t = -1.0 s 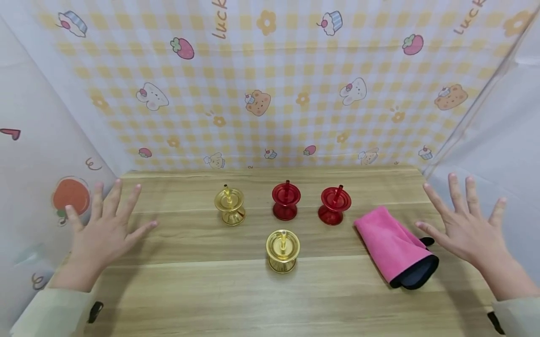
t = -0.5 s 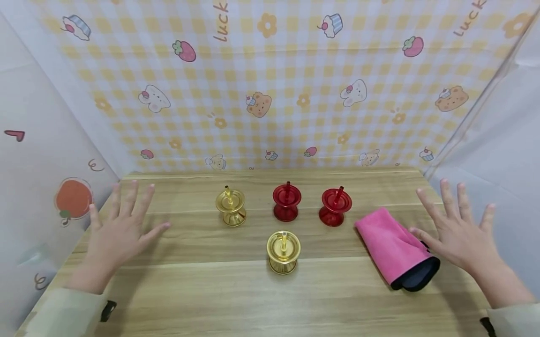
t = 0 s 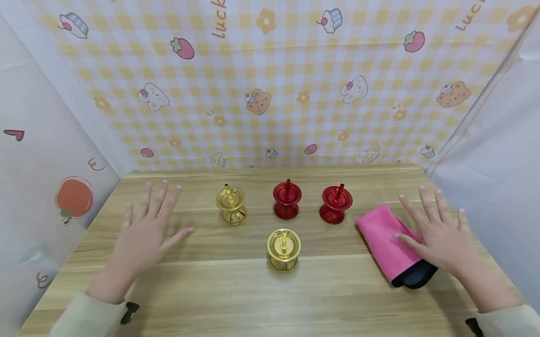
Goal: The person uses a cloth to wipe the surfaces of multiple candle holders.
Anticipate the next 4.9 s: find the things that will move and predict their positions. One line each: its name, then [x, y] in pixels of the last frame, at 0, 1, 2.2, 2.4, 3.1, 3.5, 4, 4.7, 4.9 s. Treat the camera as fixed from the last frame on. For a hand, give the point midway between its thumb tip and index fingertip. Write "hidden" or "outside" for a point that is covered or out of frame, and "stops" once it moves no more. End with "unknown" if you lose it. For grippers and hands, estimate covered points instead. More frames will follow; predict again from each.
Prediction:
pink cloth with black trim: [395, 246] [395, 246] [395, 246] [388, 248] [388, 249] [387, 248] [382, 252] [354, 244] [345, 241]
left hand: [181, 208] [242, 237] [275, 260] [275, 261] [278, 257] [284, 263] [286, 263] [288, 261] [287, 257]
right hand: [398, 216] [378, 228] [369, 238] [370, 238] [370, 239] [370, 238] [363, 242] [338, 230] [331, 221]

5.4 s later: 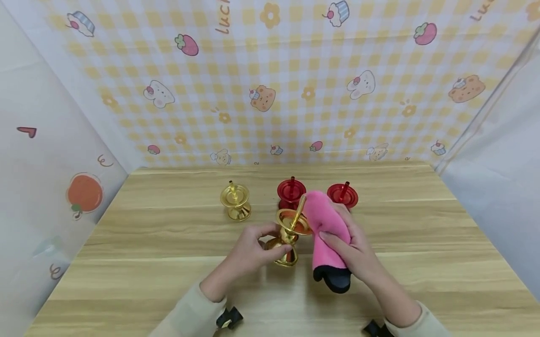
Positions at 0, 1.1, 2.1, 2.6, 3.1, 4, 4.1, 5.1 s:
gold candle holder: [289, 235] [294, 239] [298, 252] [298, 258] [299, 266] [287, 234] [282, 230] [286, 235]
pink cloth with black trim: [328, 239] [337, 242] [344, 237] [339, 250] [334, 249] [339, 245] [340, 246] [345, 243]
left hand: [288, 246] [295, 252] [294, 262] [291, 270] [293, 279] [284, 240] stops
right hand: [317, 220] [322, 229] [341, 217] [326, 239] [325, 249] [330, 236] [328, 240] [338, 222]

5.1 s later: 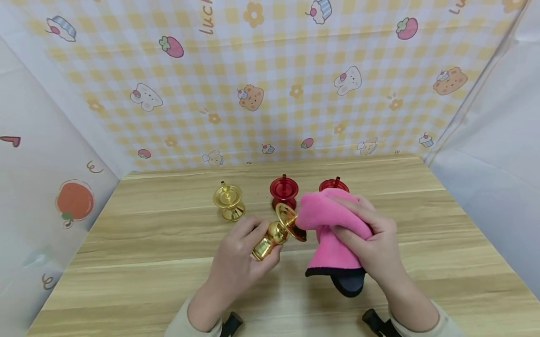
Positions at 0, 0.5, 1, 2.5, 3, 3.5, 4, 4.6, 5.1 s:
gold candle holder: [278, 232] [283, 239] [289, 250] [277, 236] [276, 235] [268, 228] [270, 231] [267, 224] [267, 217]
pink cloth with black trim: [336, 237] [350, 216] [338, 241] [326, 244] [331, 251] [327, 250] [322, 257] [312, 241] [296, 234]
left hand: [274, 239] [279, 245] [283, 257] [272, 242] [269, 242] [261, 236] [262, 236] [263, 231] [268, 226]
right hand: [329, 217] [351, 202] [327, 236] [310, 235] [312, 239] [311, 236] [302, 240] [306, 220] [295, 210]

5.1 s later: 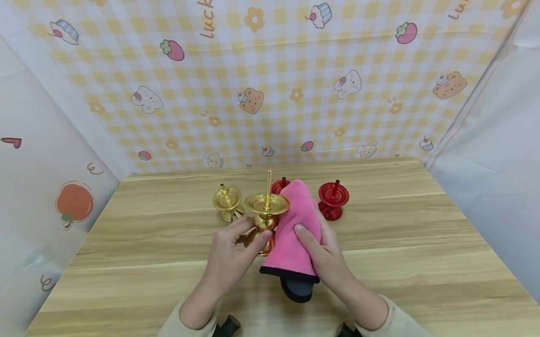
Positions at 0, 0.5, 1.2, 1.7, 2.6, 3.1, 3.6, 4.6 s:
gold candle holder: [266, 220] [267, 221] [263, 216] [260, 210] [273, 224] [267, 219] [261, 216] [262, 209]
right hand: [294, 213] [291, 225] [290, 223] [281, 235] [288, 224] [288, 224] [285, 231] [282, 232]

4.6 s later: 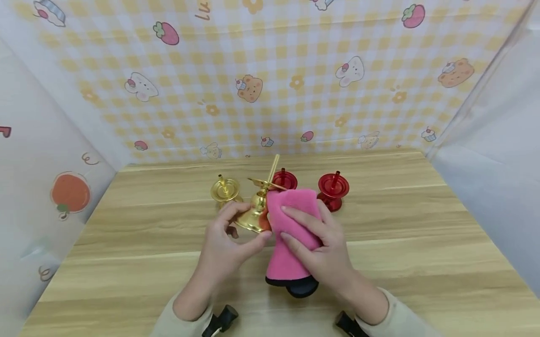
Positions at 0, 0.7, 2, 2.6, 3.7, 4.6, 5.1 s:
gold candle holder: [261, 200] [263, 203] [271, 236] [278, 244] [301, 245] [301, 251] [289, 243]
pink cloth with black trim: [293, 239] [294, 241] [318, 238] [309, 225] [302, 205] [288, 197] [288, 208]
left hand: [261, 222] [263, 224] [279, 245] [286, 254] [281, 252] [275, 257] [263, 253]
right hand: [281, 224] [278, 233] [286, 232] [285, 227] [283, 208] [284, 200] [292, 217]

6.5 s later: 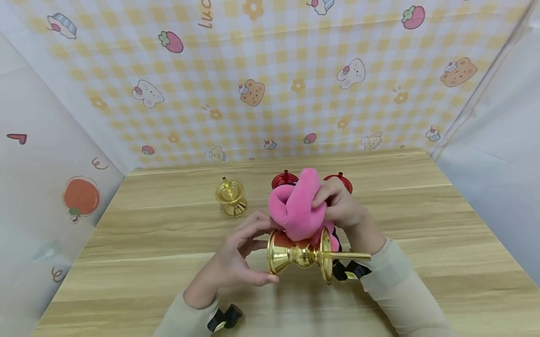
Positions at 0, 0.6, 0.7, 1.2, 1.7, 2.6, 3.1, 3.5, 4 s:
gold candle holder: [302, 255] [279, 243] [275, 242] [254, 218] [253, 202] [252, 189] [256, 175] [251, 167] [244, 164]
pink cloth with black trim: [302, 212] [289, 203] [287, 202] [278, 201] [282, 195] [274, 204] [278, 201] [271, 209] [271, 209]
left hand: [278, 254] [255, 241] [251, 239] [232, 221] [235, 212] [234, 202] [243, 190] [237, 183] [234, 181]
right hand: [313, 211] [296, 200] [294, 200] [282, 197] [281, 189] [269, 195] [276, 193] [267, 204] [268, 211]

